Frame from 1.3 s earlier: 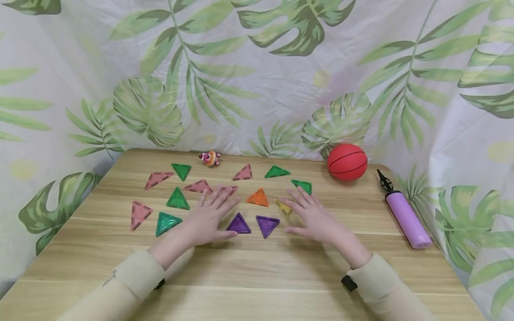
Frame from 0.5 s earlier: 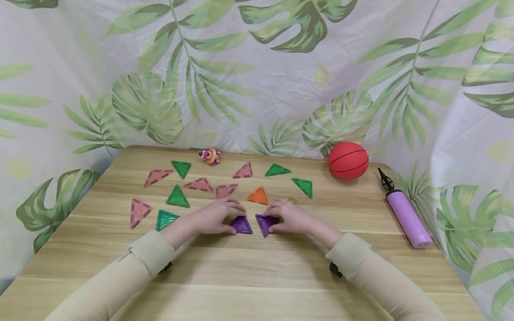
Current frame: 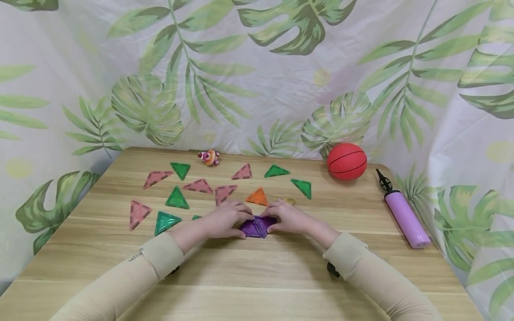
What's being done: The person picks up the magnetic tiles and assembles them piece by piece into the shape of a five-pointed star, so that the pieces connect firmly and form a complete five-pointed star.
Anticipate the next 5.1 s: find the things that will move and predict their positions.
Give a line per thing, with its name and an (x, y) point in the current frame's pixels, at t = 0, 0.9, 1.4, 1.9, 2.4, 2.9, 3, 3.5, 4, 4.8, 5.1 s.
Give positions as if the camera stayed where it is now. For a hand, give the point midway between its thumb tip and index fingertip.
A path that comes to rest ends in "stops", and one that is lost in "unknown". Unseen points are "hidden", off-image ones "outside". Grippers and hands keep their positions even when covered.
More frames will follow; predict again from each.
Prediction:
purple triangle tile: (252, 229) (254, 230) (254, 230) (254, 230) (259, 230) (257, 229) (257, 229) (257, 229) (257, 229) (261, 213) (261, 211)
purple triangle tile: (264, 224) (266, 224) (266, 224) (266, 224) (271, 223) (271, 223) (271, 223) (271, 223) (271, 223) (274, 212) (276, 210)
yellow triangle tile: (288, 202) (285, 206) (290, 215) (290, 229) (285, 231) (285, 231) (285, 231) (285, 231) (284, 230) (287, 220) (287, 219)
orange triangle tile: (258, 197) (258, 197) (258, 197) (258, 197) (258, 197) (258, 197) (258, 197) (260, 196) (256, 195) (259, 195) (268, 209)
left hand: (241, 226) (243, 227) (243, 226) (244, 226) (251, 227) (250, 213) (249, 206) (252, 193) (247, 190) (247, 189) (254, 204)
right hand: (254, 223) (274, 206) (280, 217) (283, 229) (279, 232) (278, 232) unknown

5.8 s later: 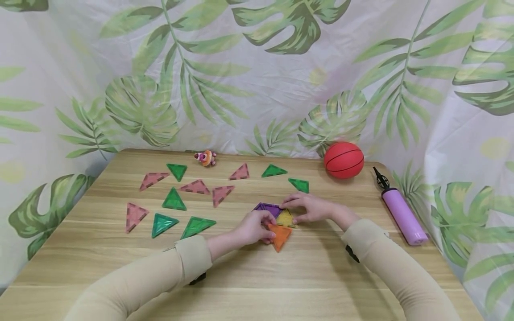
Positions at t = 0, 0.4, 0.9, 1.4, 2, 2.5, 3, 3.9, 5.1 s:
teal triangle tile: (162, 224) (162, 224) (162, 224) (162, 224) (162, 224) (162, 224) (165, 224) (166, 221) (230, 218)
left hand: (267, 230) (269, 232) (271, 233) (271, 229) (246, 214) (202, 209) (161, 217) (157, 215) (217, 211)

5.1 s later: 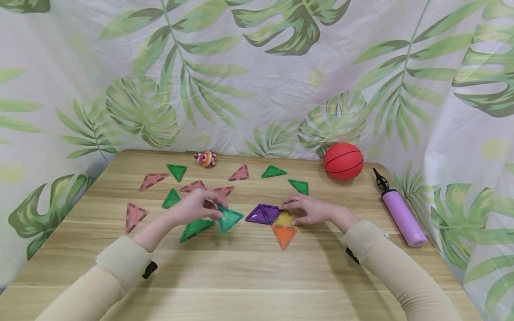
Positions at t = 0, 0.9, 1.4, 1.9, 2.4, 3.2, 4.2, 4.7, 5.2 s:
teal triangle tile: (229, 218) (252, 236) (255, 231) stops
green right-angled triangle tile: (273, 171) (273, 171) (273, 171) (273, 171) (273, 171) (274, 171) (273, 180) stops
green right-angled triangle tile: (300, 186) (300, 186) (300, 186) (300, 186) (300, 186) (300, 186) (299, 187) (293, 185) (289, 183)
left hand: (216, 212) (239, 229) (242, 221) (246, 205) (253, 180) (257, 184) (260, 179) (263, 183) (266, 184)
right hand: (277, 214) (277, 214) (277, 214) (277, 214) (278, 215) (281, 202) (291, 187) (283, 186) (279, 185)

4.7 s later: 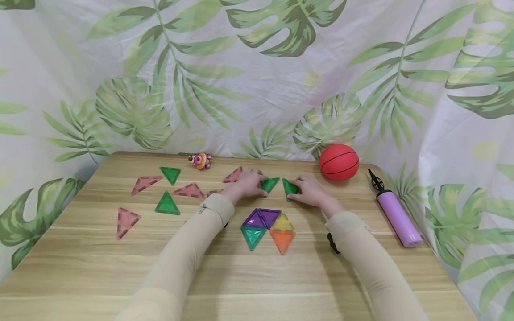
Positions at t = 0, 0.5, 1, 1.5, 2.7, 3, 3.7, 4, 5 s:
pink right-angled triangle tile: (234, 175) (234, 175) (234, 175) (234, 175) (234, 175) (234, 175) (234, 175) (235, 176) (248, 186)
left hand: (259, 185) (262, 186) (263, 188) (249, 182) (209, 196) stops
right hand: (279, 188) (275, 186) (274, 186) (276, 187) (277, 188) (263, 184) (232, 184) (231, 185) (247, 192)

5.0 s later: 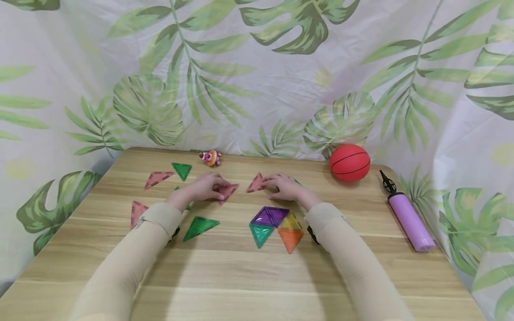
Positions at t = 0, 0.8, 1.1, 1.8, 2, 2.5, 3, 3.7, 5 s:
pink right-angled triangle tile: (227, 191) (241, 181) (246, 181) stops
pink right-angled triangle tile: (195, 186) (195, 186) (195, 186) (195, 186) (198, 187) (206, 188) (208, 187) stops
left hand: (219, 190) (234, 182) (238, 181) (237, 179) (228, 177) (202, 180) (199, 184) stops
right hand: (255, 190) (254, 183) (254, 182) (254, 181) (254, 181) (254, 181) (254, 181) (252, 181) (200, 232)

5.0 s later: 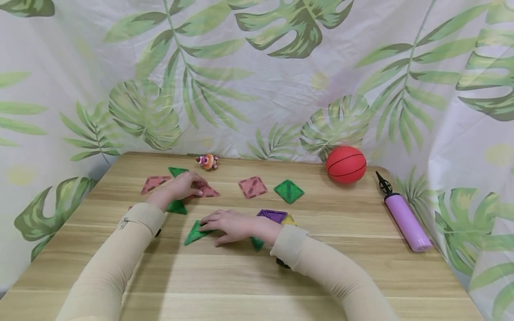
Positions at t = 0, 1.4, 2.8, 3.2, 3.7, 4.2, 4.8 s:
pink right-angled triangle tile: (207, 191) (209, 193) (210, 203) (216, 204) stops
green right-angled triangle tile: (196, 232) (227, 230) (231, 209) (230, 205) stops
left hand: (197, 188) (198, 190) (201, 202) (206, 205) (204, 203) (175, 196) (168, 204)
right hand: (198, 236) (223, 229) (223, 207) (221, 203) stops

